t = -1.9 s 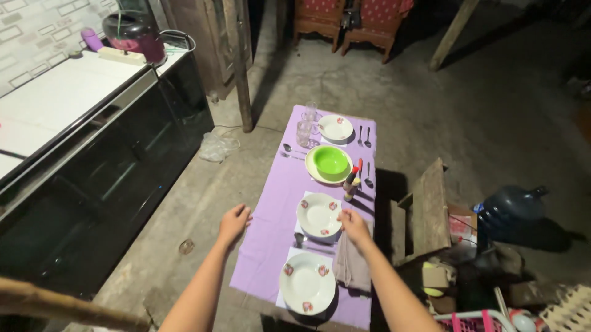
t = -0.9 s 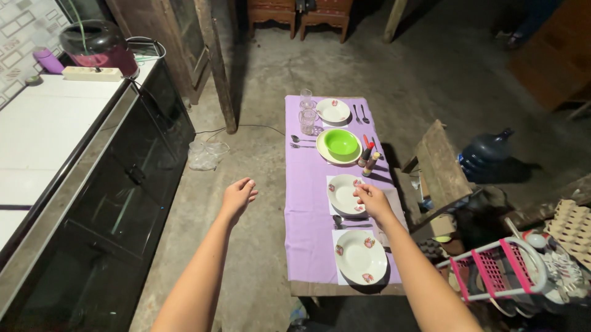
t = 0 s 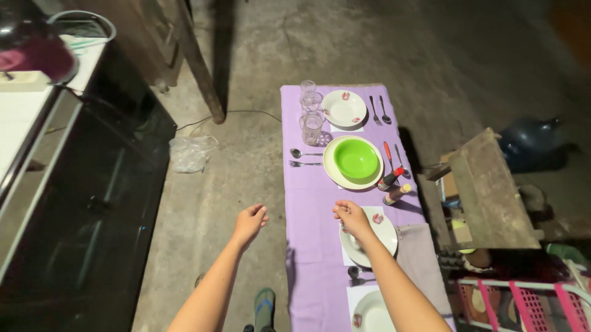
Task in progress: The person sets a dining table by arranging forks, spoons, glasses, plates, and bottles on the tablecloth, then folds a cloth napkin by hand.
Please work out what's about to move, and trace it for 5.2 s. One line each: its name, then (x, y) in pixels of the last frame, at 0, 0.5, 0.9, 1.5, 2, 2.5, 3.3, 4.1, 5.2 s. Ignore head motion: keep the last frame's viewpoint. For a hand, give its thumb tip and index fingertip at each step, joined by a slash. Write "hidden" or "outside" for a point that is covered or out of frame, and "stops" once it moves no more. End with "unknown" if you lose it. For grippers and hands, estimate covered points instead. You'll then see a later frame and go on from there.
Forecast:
silver fork: (306, 164) (306, 164) (311, 162) (303, 180) (319, 197) (344, 217) (390, 220) (368, 205) (362, 199)
left hand: (264, 209)/(263, 205) (286, 170)/(284, 170) (294, 157)/(293, 156) (278, 174)/(278, 174) (286, 198)/(289, 197) (299, 222)/(302, 218) (358, 221)/(357, 217) (343, 205)/(341, 204) (339, 203)/(337, 200)
right hand: (335, 210)/(335, 205) (319, 173)/(321, 168) (314, 168)/(317, 160) (318, 178)/(326, 173) (354, 193)/(352, 191) (392, 227)/(393, 221) (433, 224)/(432, 220) (395, 206)/(393, 203) (379, 209)/(383, 201)

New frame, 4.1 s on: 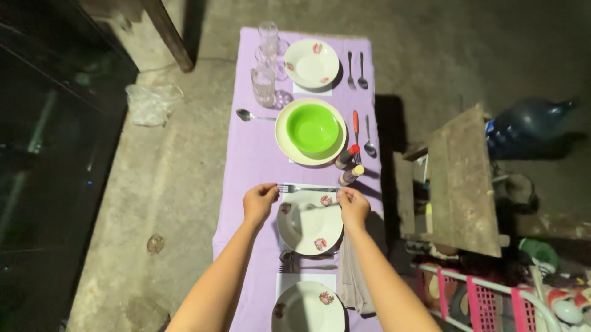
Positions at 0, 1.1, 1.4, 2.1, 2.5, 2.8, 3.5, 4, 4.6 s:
silver spoon: (254, 116) (254, 116) (254, 116) (254, 116) (254, 116) (254, 116) (254, 116) (261, 114) (230, 140)
left hand: (276, 188)/(276, 186) (281, 183)/(281, 178) (272, 191)/(268, 185) (198, 186)/(197, 179) (169, 162)/(172, 157) (169, 155)/(173, 150) (234, 125)/(231, 120) (241, 109)/(241, 108) (194, 129)/(196, 127)
right hand: (340, 193)/(340, 189) (328, 193)/(335, 184) (330, 199)/(339, 189) (314, 186)/(312, 184) (280, 171)/(280, 167) (256, 171)/(258, 167) (258, 138)/(264, 128) (253, 134)/(262, 120) (253, 149)/(261, 141)

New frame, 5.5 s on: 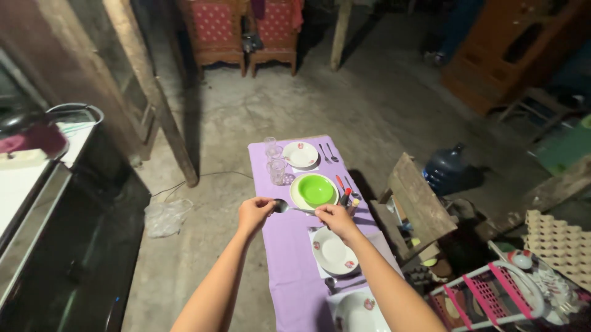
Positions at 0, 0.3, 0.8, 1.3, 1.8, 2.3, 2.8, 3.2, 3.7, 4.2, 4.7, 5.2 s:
silver spoon: (294, 208) (317, 241) (336, 280) (327, 271) (335, 254) (333, 241) (320, 233) (312, 226) stops
left hand: (274, 203)/(274, 203) (292, 239)/(294, 243) (308, 281)/(311, 287) (301, 273)/(303, 276) (310, 257)/(310, 255) (315, 243)/(316, 244) (305, 233)/(305, 233) (296, 223)/(297, 224) (295, 222)/(295, 223) (295, 222)/(289, 223) (281, 228)/(278, 230) (291, 235)/(292, 237)
right hand: (317, 213)/(315, 215) (341, 238)/(339, 243) (368, 269)/(363, 275) (362, 264)/(358, 269) (370, 254)/(367, 256) (359, 237)/(359, 234) (342, 230)/(341, 226) (330, 227)/(331, 221) (324, 229)/(327, 221) (324, 230)/(328, 221) (354, 228)/(351, 225) (396, 230)/(389, 228)

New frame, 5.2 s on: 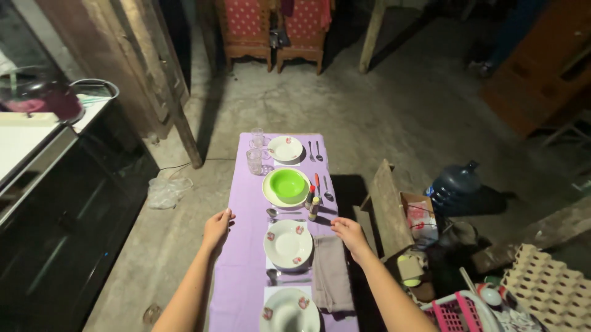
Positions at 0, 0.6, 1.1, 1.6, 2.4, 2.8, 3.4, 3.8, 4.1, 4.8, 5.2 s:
yellow-capped sauce bottle: (314, 208) (314, 208) (314, 208) (314, 208) (314, 208) (321, 207) (292, 218) (250, 267) (233, 306) outside outside
left hand: (229, 211)/(234, 213) (258, 273)/(261, 271) (271, 260)/(273, 259) (283, 235)/(285, 238) (315, 211)/(307, 207) (323, 204)/(318, 198) (299, 215)/(293, 208) (254, 265)/(247, 258) (234, 305)/(227, 300) outside outside
right hand: (337, 224)/(333, 222) (376, 262)/(370, 257) (375, 254)/(369, 250) (356, 234)/(352, 231) (326, 205)/(323, 196) (325, 201)/(322, 195) (302, 211)/(293, 208) (260, 259)/(249, 251) (244, 312)/(231, 306) outside (235, 331)/(221, 326)

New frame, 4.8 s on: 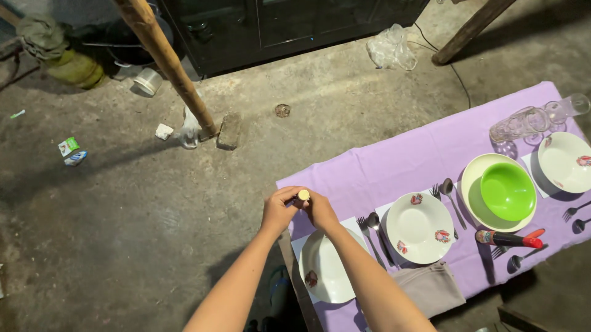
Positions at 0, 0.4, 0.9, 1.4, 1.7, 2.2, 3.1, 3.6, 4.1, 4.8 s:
red-capped dark sauce bottle: (507, 240) (507, 240) (507, 240) (507, 240) (507, 240) (520, 243) (494, 183) (443, 217) (398, 233) (356, 189)
left hand: (304, 202)/(304, 190) (307, 199)/(295, 177) (418, 166)/(417, 153) (508, 241)/(504, 227) (525, 254)/(519, 240) (538, 254)/(544, 239) (517, 180)/(534, 159) (467, 205)/(454, 190) (417, 234)/(416, 199) (297, 199)/(291, 189)
right hand: (306, 192)/(295, 192) (320, 204)/(320, 186) (459, 222)/(462, 208) (544, 283)/(545, 274) (540, 264)/(552, 255) (547, 253)/(548, 242) (531, 211)/(499, 203) (462, 276)/(459, 244) (399, 270)/(401, 238) (355, 204)/(353, 188)

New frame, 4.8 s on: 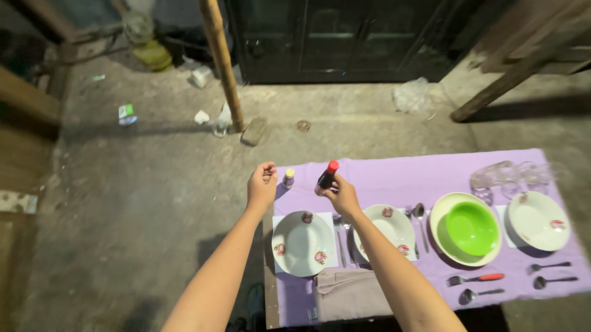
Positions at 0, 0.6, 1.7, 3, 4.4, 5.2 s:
yellow-capped sauce bottle: (289, 179) (283, 179) (294, 191) stops
red-capped dark sauce bottle: (326, 179) (305, 179) (314, 191) stops
gray cloth napkin: (354, 293) (354, 293) (354, 293) (354, 293) (354, 293) (371, 315)
left hand: (275, 174)/(273, 165) (287, 186)/(282, 173) (271, 166)/(264, 154) outside (334, 321)/(337, 312) (351, 323)/(350, 310)
right hand: (322, 191)/(324, 178) (304, 186)/(302, 171) (413, 222)/(423, 206) outside outside outside

